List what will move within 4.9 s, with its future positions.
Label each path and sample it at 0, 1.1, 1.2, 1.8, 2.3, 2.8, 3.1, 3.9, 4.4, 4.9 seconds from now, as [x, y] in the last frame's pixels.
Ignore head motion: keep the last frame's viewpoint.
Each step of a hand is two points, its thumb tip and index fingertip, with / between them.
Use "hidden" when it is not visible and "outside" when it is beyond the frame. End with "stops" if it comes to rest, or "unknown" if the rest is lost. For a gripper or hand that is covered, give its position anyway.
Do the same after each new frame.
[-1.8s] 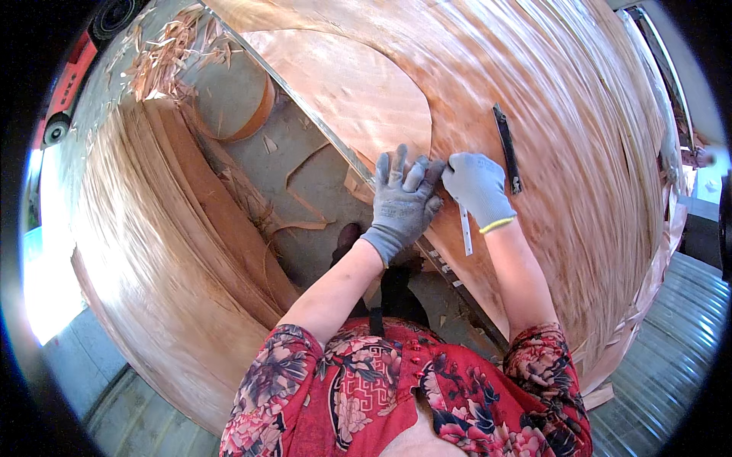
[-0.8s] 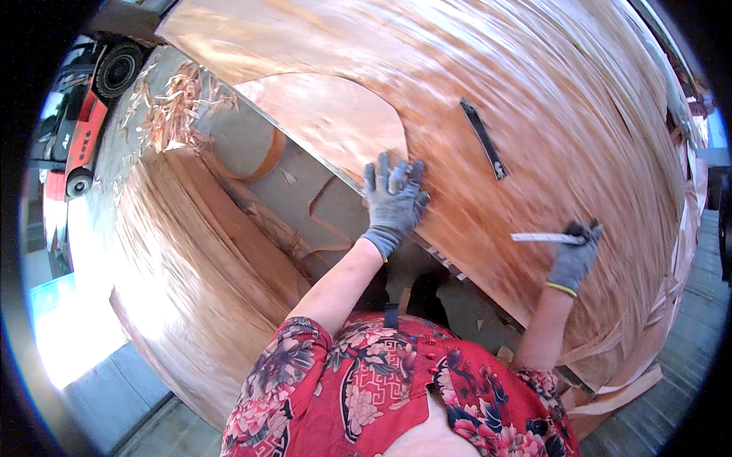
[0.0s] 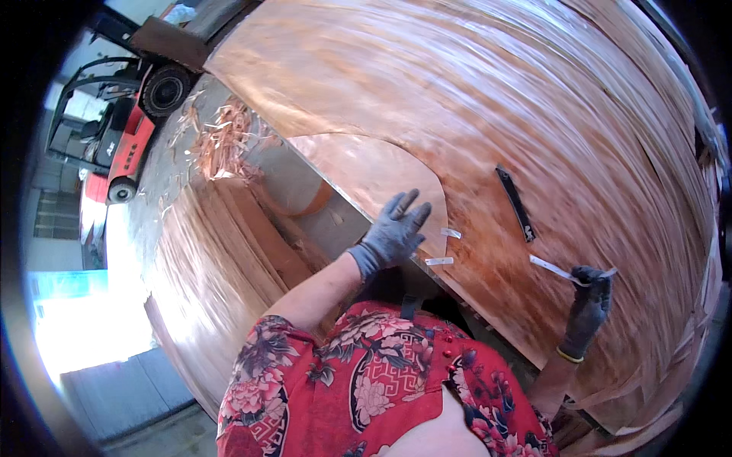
white tape strip: [560, 271] [414, 215] [414, 216] [405, 233] [451, 205] [371, 140] [373, 141] [356, 170] [310, 145] [320, 155]
left hand: [420, 239]/[428, 204] [394, 182]/[416, 158] [394, 182]/[419, 158] [401, 190]/[432, 177] [400, 187]/[425, 175] [343, 153]/[336, 114] [352, 152]/[363, 123] [335, 150]/[334, 115] [294, 166]/[271, 141] [311, 167]/[319, 149]
right hand: [600, 281]/[589, 275] [431, 167]/[425, 183] [431, 167]/[426, 183] [427, 196]/[418, 209] [449, 206]/[445, 216] [370, 142]/[366, 156] [373, 143]/[369, 158] [356, 174]/[356, 184] [311, 149]/[316, 161] [321, 158]/[330, 164]

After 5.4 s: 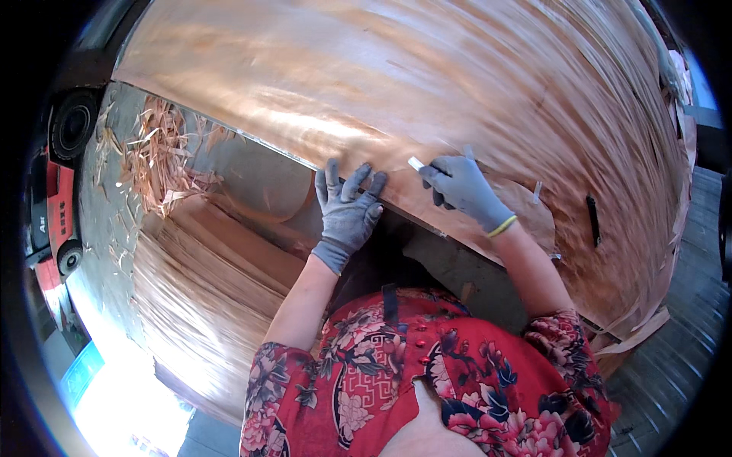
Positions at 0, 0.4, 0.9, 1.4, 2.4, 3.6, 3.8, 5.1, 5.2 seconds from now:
black utility knife: [594, 221] [594, 221] [594, 221] [594, 221] [594, 221] [587, 210] [580, 217] [457, 328] [463, 335]
left hand: [383, 204]/[382, 175] [406, 206]/[413, 168] [399, 198]/[412, 167] [419, 203]/[422, 162] [480, 205]/[501, 170] [473, 198]/[494, 165] [468, 194]/[491, 162] [574, 280]/[596, 270] [575, 280]/[597, 271]
right hand: [425, 172]/[430, 188] [419, 182]/[428, 188] [411, 200]/[419, 203] [529, 280]/[524, 276] [549, 219]/[558, 220] [582, 219]/[590, 214] [577, 224]/[583, 221] [456, 325]/[452, 319] [462, 331]/[457, 325]

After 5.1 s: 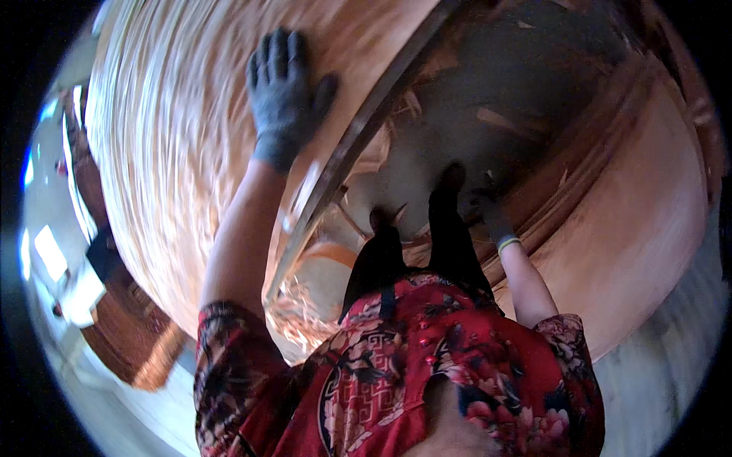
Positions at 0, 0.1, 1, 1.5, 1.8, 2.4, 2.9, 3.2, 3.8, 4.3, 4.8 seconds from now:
black utility knife: [485, 194] [493, 197] [387, 227] [331, 288] [337, 291] [350, 246] [330, 319] [326, 352] [288, 377] [267, 345] [264, 315]
long wood veneer strip: [328, 251] [328, 251] [328, 251] [328, 251] [328, 251] [343, 231] [350, 311] [329, 349] [270, 426] [269, 352] [236, 338]
left hand: [331, 74]/[296, 32] [333, 73]/[292, 33] [373, 328]/[352, 318] [391, 332]/[383, 335] [380, 315]/[374, 317] [364, 314]/[363, 312] [369, 333]/[383, 327] [330, 360]/[328, 355] [292, 410]/[288, 409] [278, 392]/[281, 391] [225, 377]/[221, 372]
right hand: [476, 198]/[473, 194] [483, 199]/[479, 196] [388, 234]/[391, 225] [334, 290]/[335, 280] [342, 290]/[340, 285] [349, 245]/[349, 242] [336, 318]/[338, 316] [333, 351]/[332, 351] [290, 382]/[282, 377] [274, 358]/[252, 335] [236, 291]/[243, 291]

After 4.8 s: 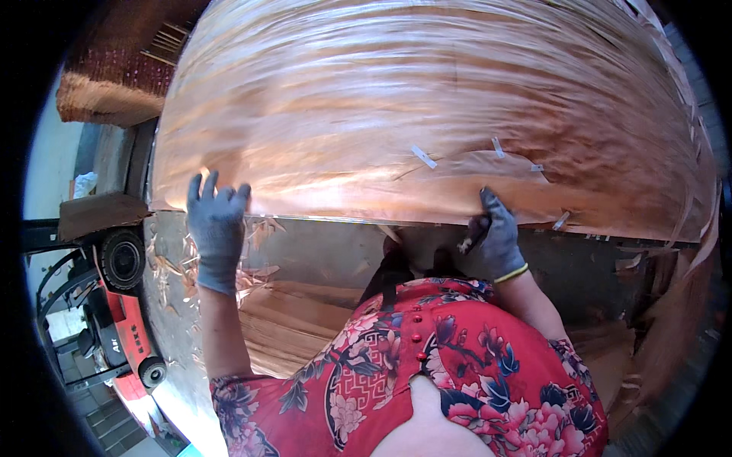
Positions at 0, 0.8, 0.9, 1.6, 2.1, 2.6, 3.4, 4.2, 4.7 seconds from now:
black utility knife: [475, 233] [476, 212] [472, 210] [505, 236] [420, 172] [443, 186] [518, 160] [431, 140] [468, 157]
long wood veneer strip: [355, 197] [363, 159] [360, 158] [336, 167] [311, 163] [315, 166] [325, 170] [316, 167] [328, 164]
left hand: [237, 199]/[244, 187] [291, 168]/[292, 163] [280, 171]/[281, 151] [411, 170]/[403, 139] [393, 167]/[378, 135] [385, 164]/[375, 136] [420, 169]/[366, 131] [423, 168]/[366, 133] [417, 171]/[362, 133]
right hand: [484, 190]/[483, 198] [494, 170]/[493, 177] [491, 169]/[490, 177] [513, 204]/[503, 211] [424, 179]/[430, 176] [451, 190]/[455, 188] [521, 161]/[514, 152] [423, 148]/[421, 146] [475, 159]/[479, 158]

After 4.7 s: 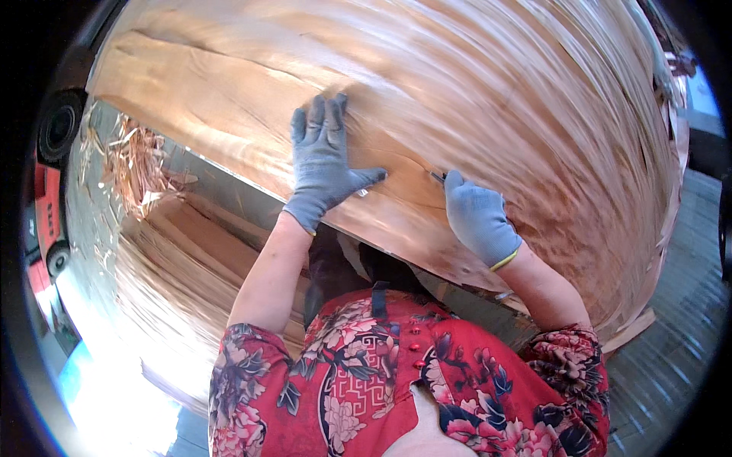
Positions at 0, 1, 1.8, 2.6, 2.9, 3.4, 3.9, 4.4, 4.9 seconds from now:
black utility knife: [448, 183] [476, 231] [424, 285] [422, 171] [415, 170] [434, 173] [424, 141] [418, 180] hidden
long wood veneer strip: [272, 117] [270, 104] [296, 121] [227, 82] outside outside stops
left hand: [381, 170]/[337, 93] [377, 162]/[368, 101] [388, 171]/[396, 106] [279, 49]/[314, 34] unknown
right hand: [455, 189]/[460, 192] [471, 231]/[490, 205] [418, 258]/[411, 264] [411, 174]/[417, 183] [408, 177]/[415, 182] [422, 175]/[428, 180] [416, 143]/[441, 130] [451, 92]/[473, 78] [398, 93]/[415, 72]

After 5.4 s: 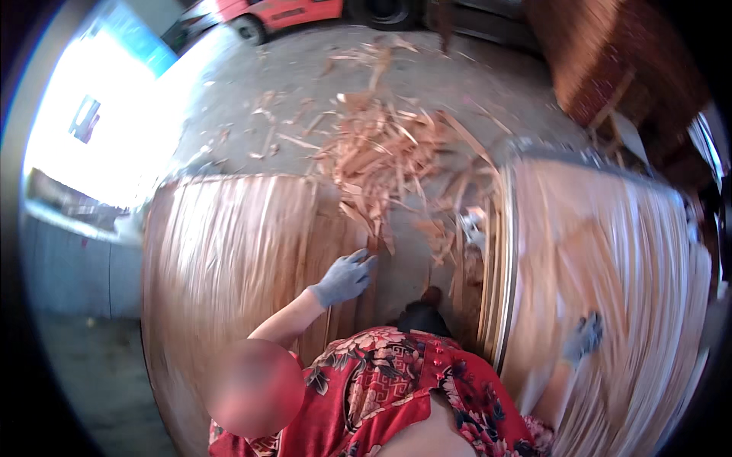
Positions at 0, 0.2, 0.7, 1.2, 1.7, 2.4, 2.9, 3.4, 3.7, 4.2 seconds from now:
long wood veneer strip: [589, 308] [588, 275] [561, 231] [496, 152] [368, 53] [318, 287] [311, 85] stops
left hand: [365, 281]/[369, 265] [330, 275]/[326, 258] [340, 220]/[327, 214] [358, 171]/[344, 159] [415, 116]/[366, 87] [310, 361]/[309, 384] [339, 158]/[329, 162] [353, 159]/[345, 162] [381, 107]/[375, 106] [369, 106]/[362, 109]
right hand: [582, 317]/[590, 311] [583, 253]/[585, 254] [484, 160]/[485, 150] [520, 129]/[524, 126] [373, 62]/[367, 72] [493, 122]/[488, 123] [524, 140]/[520, 140] [541, 150]/[539, 151] [534, 132]/[533, 133] [515, 91]/[515, 92]

